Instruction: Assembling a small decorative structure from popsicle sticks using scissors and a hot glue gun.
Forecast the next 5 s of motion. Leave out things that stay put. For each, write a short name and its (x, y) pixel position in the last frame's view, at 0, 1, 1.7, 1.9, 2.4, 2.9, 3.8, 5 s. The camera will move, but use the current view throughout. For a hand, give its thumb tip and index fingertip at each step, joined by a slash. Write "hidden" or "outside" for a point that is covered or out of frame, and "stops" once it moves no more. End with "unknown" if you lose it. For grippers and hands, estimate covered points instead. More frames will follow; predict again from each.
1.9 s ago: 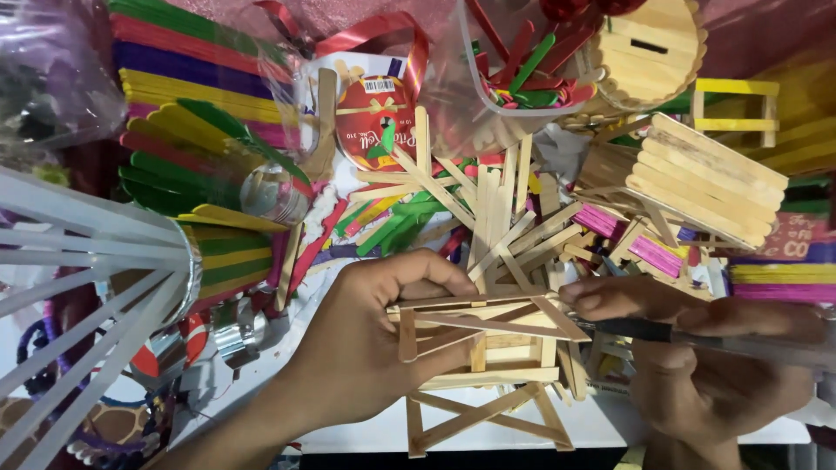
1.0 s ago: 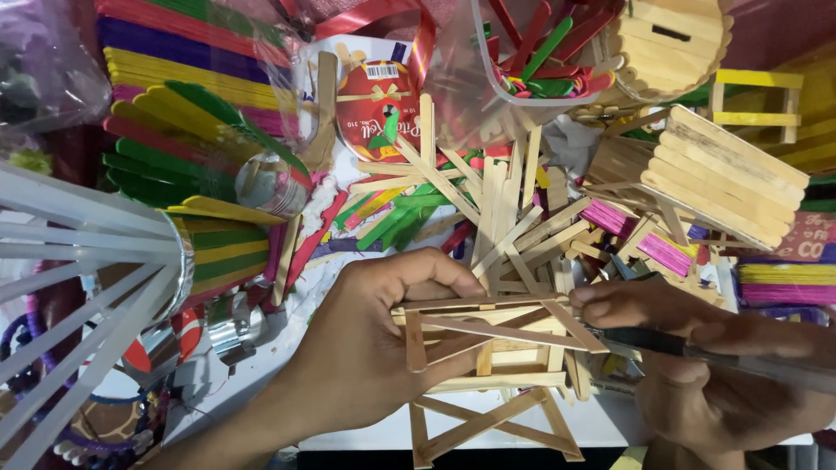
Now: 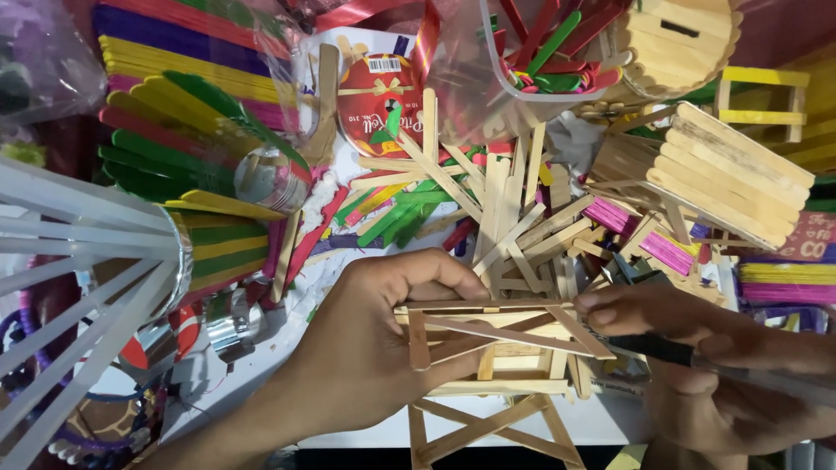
popsicle stick structure with crossed legs: (495, 367) (495, 373) (494, 373) (494, 373) (494, 374) (497, 371) (514, 356) (516, 345)
clear pen with black grip and cap: (715, 364) (714, 374) (713, 379) (714, 373) (763, 319) (689, 325) (735, 325) (731, 299)
left hand: (492, 353)/(488, 307) (495, 357)/(490, 312) (495, 360)/(490, 313) (496, 356)/(490, 313) (495, 363)/(487, 316) (503, 364)/(491, 314) (489, 349)/(514, 299) (506, 353)/(517, 289)
right hand: (677, 336)/(605, 328) (665, 362)/(600, 339) (661, 365)/(599, 339) (666, 374)/(615, 346) (822, 339)/(783, 310) (592, 322)/(599, 316) (608, 304)/(625, 325) (612, 301)/(610, 313)

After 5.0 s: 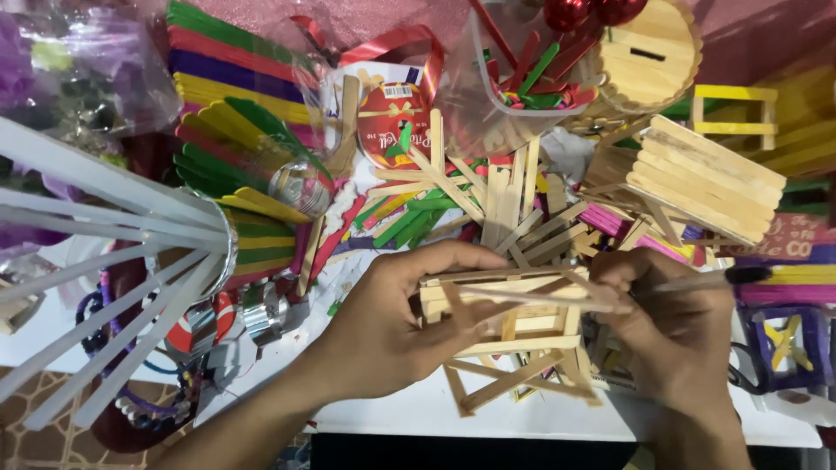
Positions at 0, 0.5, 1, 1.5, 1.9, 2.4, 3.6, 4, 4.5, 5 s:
popsicle stick structure with crossed legs: (509, 324) (415, 233) (429, 235) (430, 199) (438, 201) (434, 201) (534, 271) (539, 272) (543, 277) (542, 279)
clear pen with black grip and cap: (699, 282) (613, 288) (549, 293) (518, 284) (525, 287) (476, 384) (767, 251) (738, 246) (717, 244) (717, 241)
thin plain wooden stick: hidden (592, 296) (450, 360) (450, 360) (450, 360) (444, 357) (552, 278) (549, 253) stops
left hand: (496, 321)/(507, 270) (394, 247)/(388, 177) (409, 229)/(399, 176) (401, 192)/(389, 149) (407, 194)/(405, 161) (403, 196)/(402, 157) (482, 272)/(501, 221) (482, 271)/(504, 221) (484, 265)/(507, 230) (481, 263)/(505, 232)
right hand: (596, 287)/(597, 300) (694, 317)/(678, 329) (540, 291)/(521, 258) (529, 279)/(508, 257) (521, 281)/(509, 262) (478, 368)/(474, 354) (629, 262)/(622, 250) (632, 247)/(628, 244) (602, 249)/(617, 258) (610, 259)/(634, 247)

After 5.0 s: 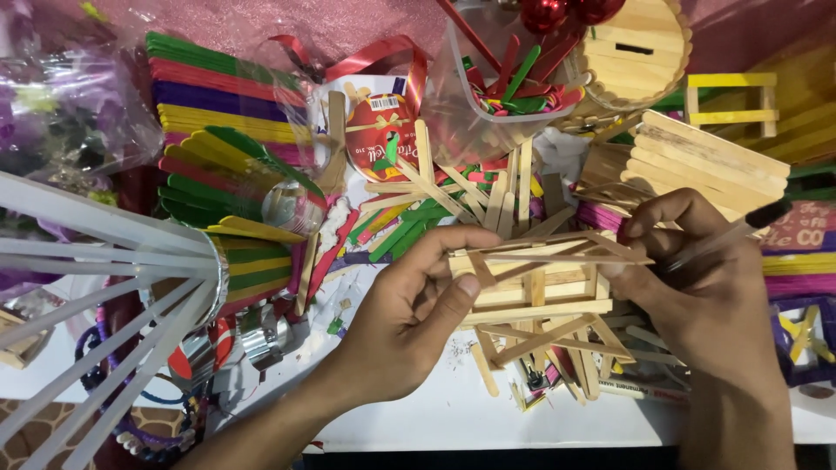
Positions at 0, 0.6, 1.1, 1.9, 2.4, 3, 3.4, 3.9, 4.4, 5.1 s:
popsicle stick structure with crossed legs: (538, 290) (534, 283) (528, 287) (444, 203) (449, 212) (450, 212) (441, 211) (519, 292) (531, 291) (537, 293)
clear pen with black grip and cap: (718, 240) (732, 232) (722, 236) (627, 337) (559, 292) (536, 274) (769, 259) (743, 245) (732, 241) (730, 236)
thin plain wooden stick: (538, 265) (534, 257) (528, 262) (439, 173) (443, 181) (443, 183) (437, 184) hidden hidden hidden
thin plain wooden stick: hidden hidden hidden hidden hidden hidden (612, 252) (579, 267) (539, 278) (542, 282)
left hand: (472, 279)/(496, 244) (468, 269)/(489, 241) (467, 278)/(486, 245) (390, 214)/(388, 184) (394, 221)/(397, 183) (392, 218)/(398, 185) (382, 218)/(391, 180) (466, 283)/(491, 243) (471, 285)/(494, 249) (462, 276)/(498, 246)
right hand: (609, 263)/(633, 249) (626, 247)/(626, 269) (624, 256)/(620, 269) (562, 314)/(558, 313) (546, 274)/(532, 251) (535, 272)/(520, 252) (665, 252)/(659, 250) (619, 261)/(627, 255) (603, 271)/(628, 279) (621, 269)/(642, 275)

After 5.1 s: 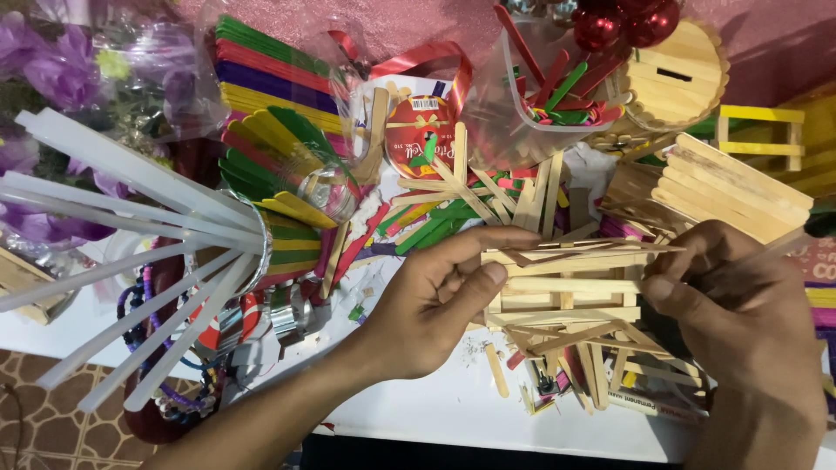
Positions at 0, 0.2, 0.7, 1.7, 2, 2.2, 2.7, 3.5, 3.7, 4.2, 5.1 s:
thin plain wooden stick: (572, 285) (571, 287) (571, 292) (572, 284) (573, 285) (573, 285) (572, 285) (577, 295) (573, 294) (570, 304) (568, 311)
left hand: (502, 270)/(536, 245) (505, 274)/(539, 247) (503, 270)/(539, 246) (501, 278)/(547, 247) (513, 290)/(548, 252) (515, 289)/(546, 254) (517, 293)/(549, 254) (521, 305)/(551, 261) (516, 295)/(550, 255) (516, 290)/(547, 253) (514, 288)/(547, 262)
right hand: (647, 281)/(667, 289) (642, 283)/(663, 267) (645, 282)/(666, 248) (630, 268)/(664, 255) (627, 267)/(660, 256) (626, 268)/(659, 258) (639, 259)/(658, 258) (654, 273)/(657, 272) (647, 270)/(652, 276) (644, 278)/(647, 278) (642, 284)/(643, 284)

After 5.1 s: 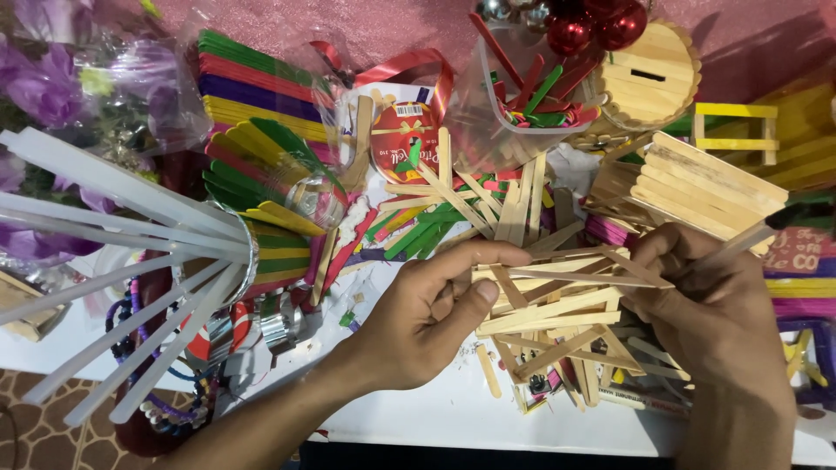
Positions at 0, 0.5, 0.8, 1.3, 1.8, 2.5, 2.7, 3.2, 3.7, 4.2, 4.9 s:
popsicle stick structure with crossed legs: (551, 304) (552, 302) (553, 288) (557, 289) (557, 287) (555, 288) (556, 288) (546, 282) (546, 289) stops
clear pen with black grip and cap: (731, 248) (737, 247) (747, 258) (759, 276) (766, 282) (766, 285) (761, 286) (788, 266) (791, 278) (768, 281) (763, 285)
thin plain wooden stick: (551, 308) (550, 303) (554, 280) (556, 275) (558, 274) (554, 275) (555, 274) (553, 264) (553, 273) stops
left hand: (495, 288)/(527, 261) (494, 282)/(527, 258) (487, 270)/(519, 247) (481, 265)/(519, 243) (498, 281)/(522, 244) (481, 275)/(522, 243) (494, 285)/(521, 243) (489, 275)/(510, 238) (483, 285)/(514, 249) (490, 281)/(515, 250) (492, 278)/(513, 248)
right hand: (624, 280)/(625, 279) (621, 271)/(631, 266) (636, 248)/(653, 247) (640, 247)/(667, 253) (639, 248)/(667, 254) (642, 249)/(666, 260) (641, 247)/(665, 258) (700, 262)/(701, 241) outside/(754, 247) (740, 291)/(712, 280) (723, 292)/(714, 268)

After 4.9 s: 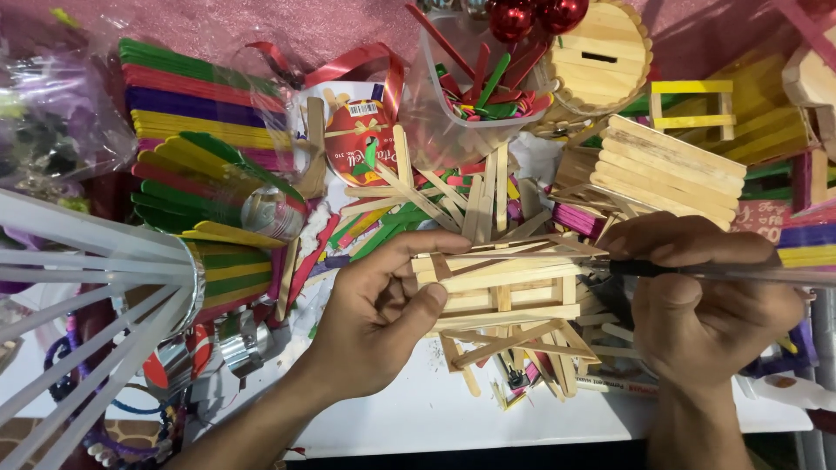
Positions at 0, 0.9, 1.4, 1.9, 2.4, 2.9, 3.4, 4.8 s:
popsicle stick structure with crossed legs: (500, 295) (501, 295) (502, 294) (502, 296) (499, 295) (449, 231) (433, 212) (505, 271)
clear pen with black grip and cap: (712, 272) (710, 273) (712, 271) (714, 270) (753, 226) (673, 265) (528, 290) (682, 203)
thin plain wooden stick: (504, 277) (505, 276) (505, 276) (506, 277) (504, 277) (445, 212) (427, 196) (507, 255)
left hand: (444, 283)/(465, 249) (444, 281)/(465, 247) (445, 283)/(465, 249) (446, 285)/(468, 251) (444, 284)/(466, 249) (398, 251)/(402, 203) (379, 232)/(382, 184) (438, 283)/(457, 232)
right hand: (671, 282)/(667, 255) (670, 284)/(662, 264) (673, 287)/(664, 263) (683, 268)/(671, 262) (690, 229)/(676, 230) (591, 250)/(589, 255) (511, 302)/(517, 281) (605, 248)/(611, 267)

